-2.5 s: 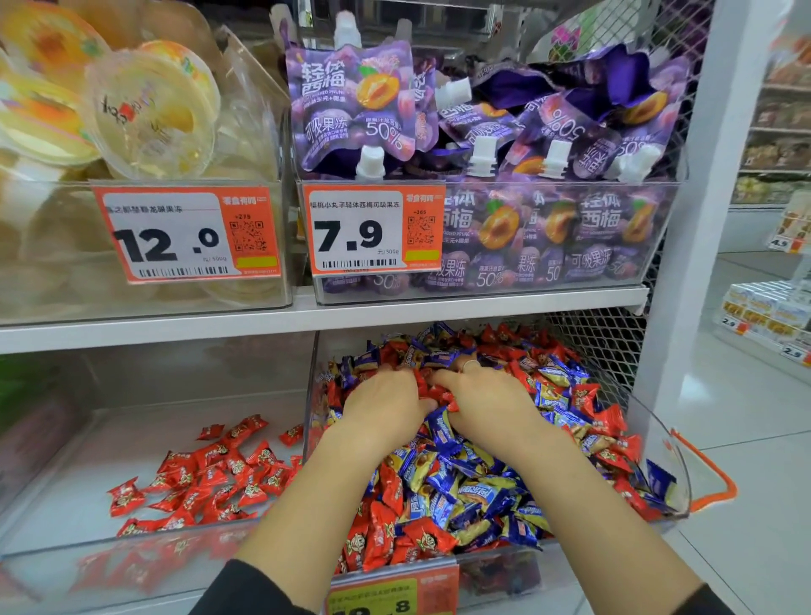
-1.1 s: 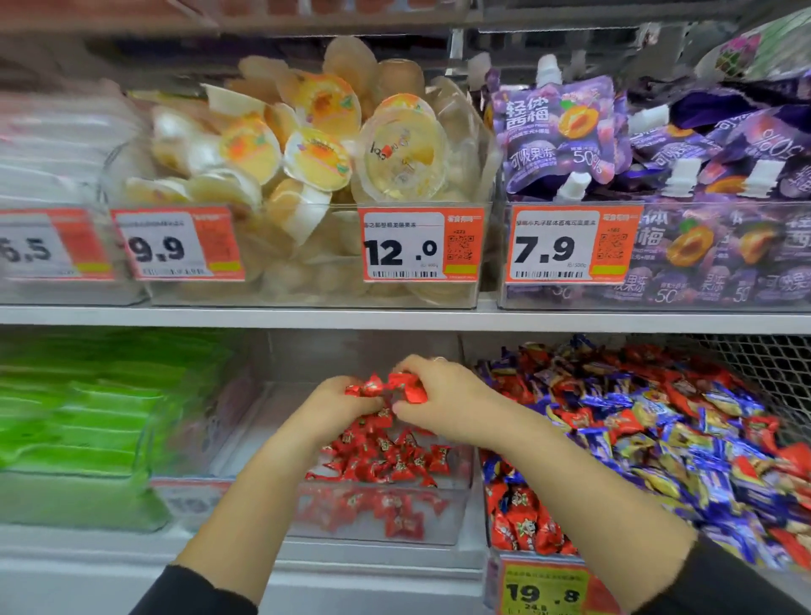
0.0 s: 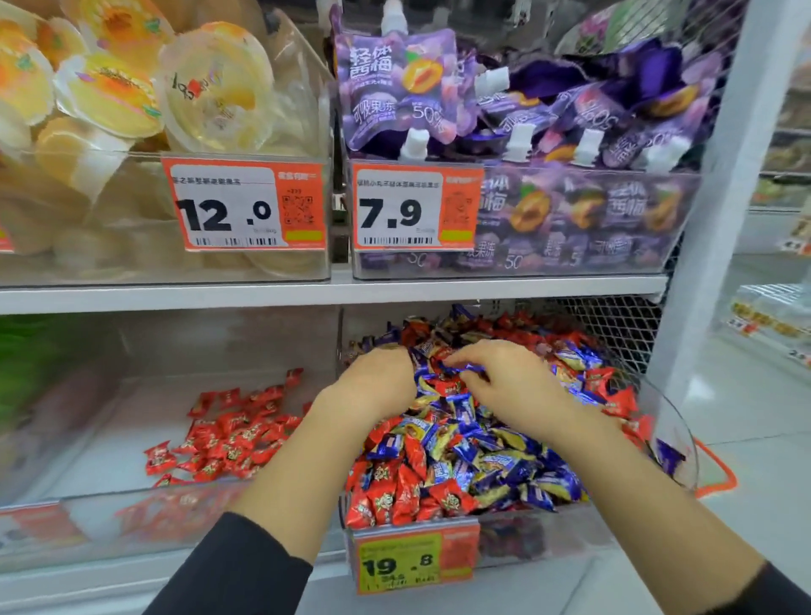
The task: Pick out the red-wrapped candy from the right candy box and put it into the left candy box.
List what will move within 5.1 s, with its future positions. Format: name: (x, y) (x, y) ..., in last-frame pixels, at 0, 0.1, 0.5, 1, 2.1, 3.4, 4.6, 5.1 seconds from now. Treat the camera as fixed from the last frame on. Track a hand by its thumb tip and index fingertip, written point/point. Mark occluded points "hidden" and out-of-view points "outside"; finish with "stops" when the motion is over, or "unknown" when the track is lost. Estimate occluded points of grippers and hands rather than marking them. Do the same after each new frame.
handful of red-wrapped candies: hidden hidden (421, 377) (404, 371) (398, 416) (422, 476) (398, 399) (395, 368)
handful of red-wrapped candies: hidden hidden (465, 381) hidden (440, 460) (569, 379) (508, 391) (505, 373)
left hand: (397, 378)/(399, 372) (417, 389)/(408, 348) (436, 396)/(441, 376) (417, 376)/(430, 363) (398, 435)/(394, 397) (426, 465)/(434, 443) (386, 397)/(393, 380) (408, 369)/(410, 366)
right hand: (463, 367)/(441, 354) (459, 377)/(423, 360) (457, 382)/(450, 377) (481, 378)/(469, 393) (408, 470)/(398, 418) (540, 384)/(541, 386) (475, 377)/(474, 389) (470, 360)/(471, 381)

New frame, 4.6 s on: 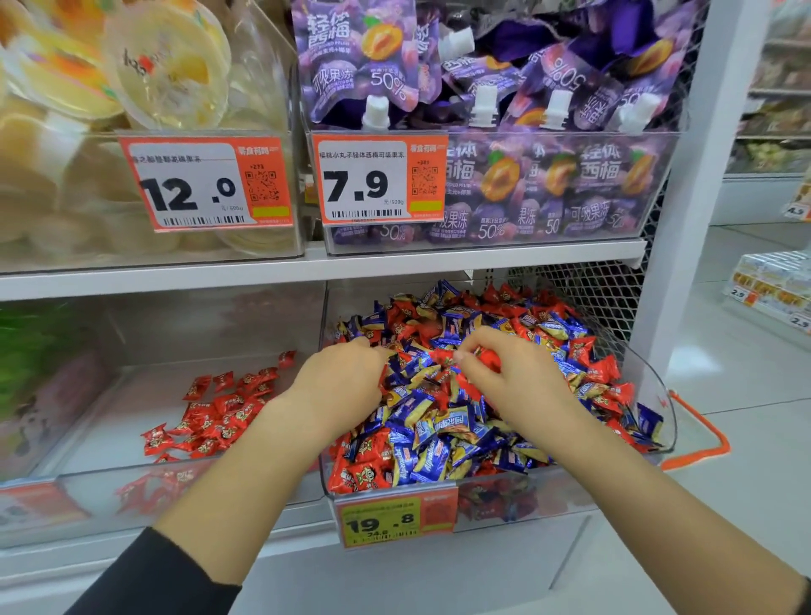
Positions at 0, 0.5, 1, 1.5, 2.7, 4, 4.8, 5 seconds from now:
handful of red-wrapped candies: (383, 374) (376, 343) (185, 351) hidden hidden hidden hidden hidden
handful of red-wrapped candies: (487, 360) (481, 342) (254, 352) hidden hidden hidden hidden hidden
handful of red-wrapped candies: hidden hidden hidden hidden hidden (425, 360) (409, 340) (428, 361)
handful of red-wrapped candies: hidden hidden hidden hidden hidden (549, 344) (617, 337) (641, 343)
left hand: (371, 372)/(378, 357) (388, 343)/(391, 340) (213, 348)/(214, 354) (264, 336)/(278, 325) (466, 323)/(448, 338) (437, 352)/(434, 349) (421, 333)/(420, 324) (435, 358)/(432, 332)
right hand: (453, 348)/(454, 360) (447, 331)/(448, 352) (231, 342)/(243, 343) (399, 346)/(385, 342) (509, 365)/(500, 334) (531, 339)/(516, 340) (582, 329)/(594, 350) (613, 345)/(618, 348)

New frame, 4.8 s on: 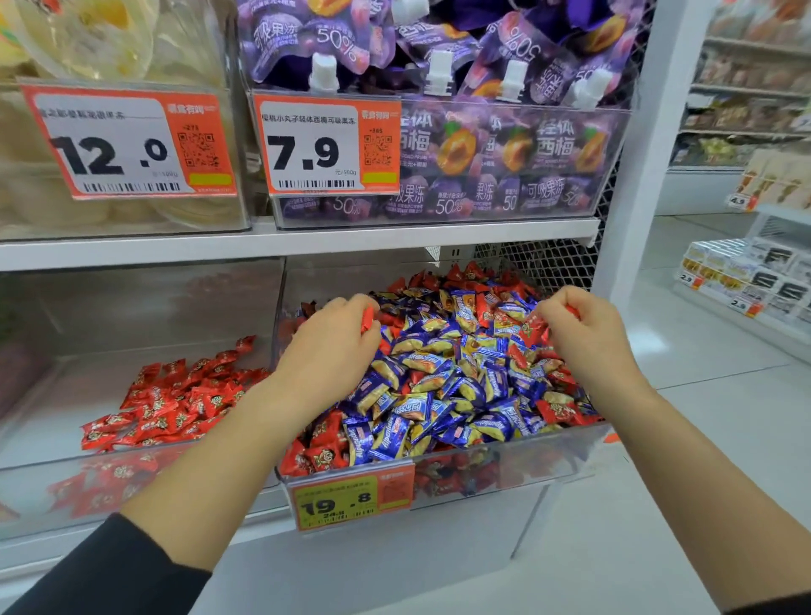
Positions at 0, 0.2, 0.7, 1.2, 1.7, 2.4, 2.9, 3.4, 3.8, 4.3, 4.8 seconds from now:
handful of red-wrapped candies: (369, 320) (389, 342) (379, 315) (394, 326) (392, 314) (426, 351) (427, 352) (483, 383) (464, 364) (402, 348) (408, 342)
handful of red-wrapped candies: (570, 312) (592, 318) (564, 354) (512, 339) (556, 333) (565, 338) (552, 342) (556, 328) (497, 344) (549, 329) (489, 328)
left hand: (380, 312)/(379, 304) (395, 338)/(393, 312) (396, 305)/(380, 303) (408, 314)/(398, 310) (405, 294)/(399, 317) (437, 347)/(435, 339) (434, 348)/(437, 324) (498, 380)/(513, 365) (476, 364)/(469, 357) (418, 359)/(415, 352) (413, 335)/(412, 328)
right hand: (538, 306)/(548, 326) (567, 321)/(572, 323) (546, 364)/(558, 323) (508, 351)/(504, 311) (522, 334)/(516, 316) (529, 327)/(551, 349) (524, 342)/(527, 324) (535, 326)/(550, 330) (470, 348)/(472, 341) (524, 330)/(530, 339) (469, 330)/(480, 307)

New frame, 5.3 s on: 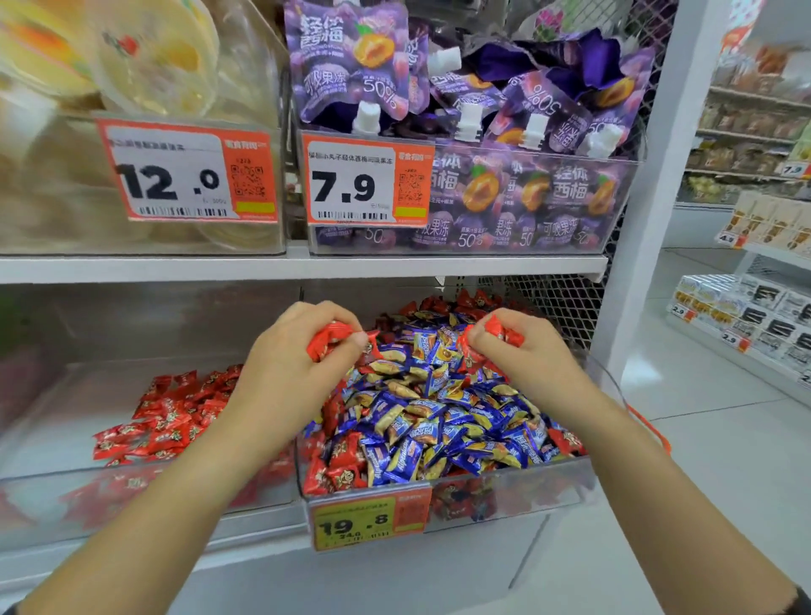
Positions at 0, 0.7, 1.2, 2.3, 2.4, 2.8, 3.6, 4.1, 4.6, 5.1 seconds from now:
handful of red-wrapped candies: hidden hidden hidden hidden hidden hidden hidden (414, 376) (415, 400) (382, 379)
left hand: (367, 336)/(369, 340) (141, 333)/(143, 335) (300, 346)/(294, 326) (303, 370)/(296, 325) (303, 371)/(296, 325) (303, 366)/(296, 324) (411, 379)/(414, 355) (414, 368)/(422, 341) (447, 396)/(427, 404) (393, 367)/(405, 370)
right hand: (466, 331)/(469, 349) (193, 347)/(216, 315) (326, 396)/(319, 373) (298, 493)/(308, 468) (317, 492)/(309, 463) (372, 388)/(371, 353) (499, 351)/(487, 348) (503, 363)/(484, 337) (452, 382)/(461, 367) (451, 380)/(435, 363)

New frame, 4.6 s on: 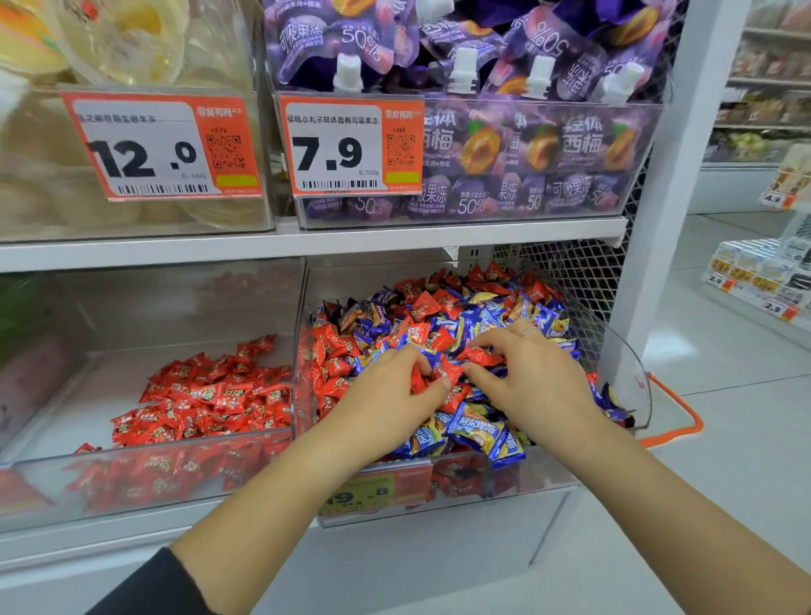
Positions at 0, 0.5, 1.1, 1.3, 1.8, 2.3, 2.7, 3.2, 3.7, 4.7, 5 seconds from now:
handful of red-wrapped candies: (419, 378) (385, 357) (397, 364) (418, 387) (405, 381) (394, 367) (385, 356) (384, 327) (386, 337) (390, 372) (386, 341)
handful of red-wrapped candies: (482, 358) (480, 360) (493, 360) (468, 388) (479, 369) (437, 397) (443, 371) (482, 333) (427, 378) (409, 368) (425, 338)
left hand: (452, 373)/(433, 382) (396, 345)/(408, 348) (401, 353)/(417, 356) (437, 380)/(437, 374) (430, 378)/(420, 371) (406, 392)/(388, 388) (392, 357)/(381, 346) (396, 330)/(396, 307) (388, 336)/(387, 323) (389, 371)/(393, 353) (394, 346)/(383, 339)
right hand: (458, 359)/(468, 343) (455, 356)/(438, 339) (456, 351)/(466, 367) (428, 397)/(439, 366) (455, 372)/(466, 356) (409, 406)/(414, 367) (426, 375)/(423, 367) (462, 336)/(474, 330) (402, 386)/(396, 337) (399, 360)/(386, 336) (399, 340)/(403, 324)

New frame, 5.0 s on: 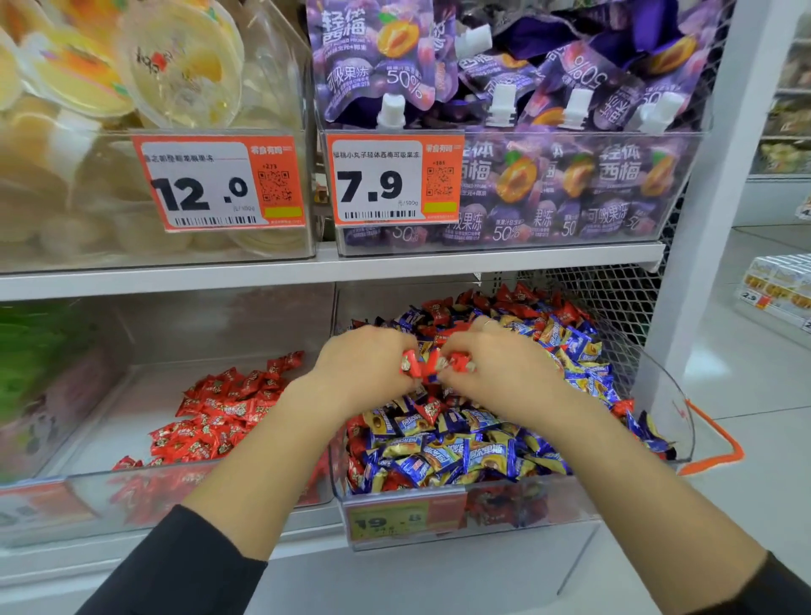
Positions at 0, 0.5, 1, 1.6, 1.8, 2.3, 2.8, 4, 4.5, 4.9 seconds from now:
handful of red-wrapped candies: (417, 364) (239, 349) hidden hidden hidden hidden hidden hidden hidden hidden
handful of red-wrapped candies: (456, 361) (339, 360) hidden hidden hidden hidden hidden hidden hidden hidden
left hand: (425, 368)/(413, 362) (272, 345)/(268, 359) (192, 354)/(192, 345) (356, 340)/(371, 340) (513, 435)/(515, 382) (552, 438)/(556, 401) (455, 354)/(446, 326) (550, 383)/(562, 359) (501, 383)/(488, 349) (477, 399)/(475, 356)
right hand: (431, 364)/(434, 347) (308, 359)/(331, 361) (211, 368)/(234, 346) (463, 362)/(456, 366) (539, 360)/(532, 354) (607, 388)/(599, 370) (630, 398)/(642, 349) (662, 379)/(633, 363) (647, 370)/(625, 347) (540, 438)/(548, 395)

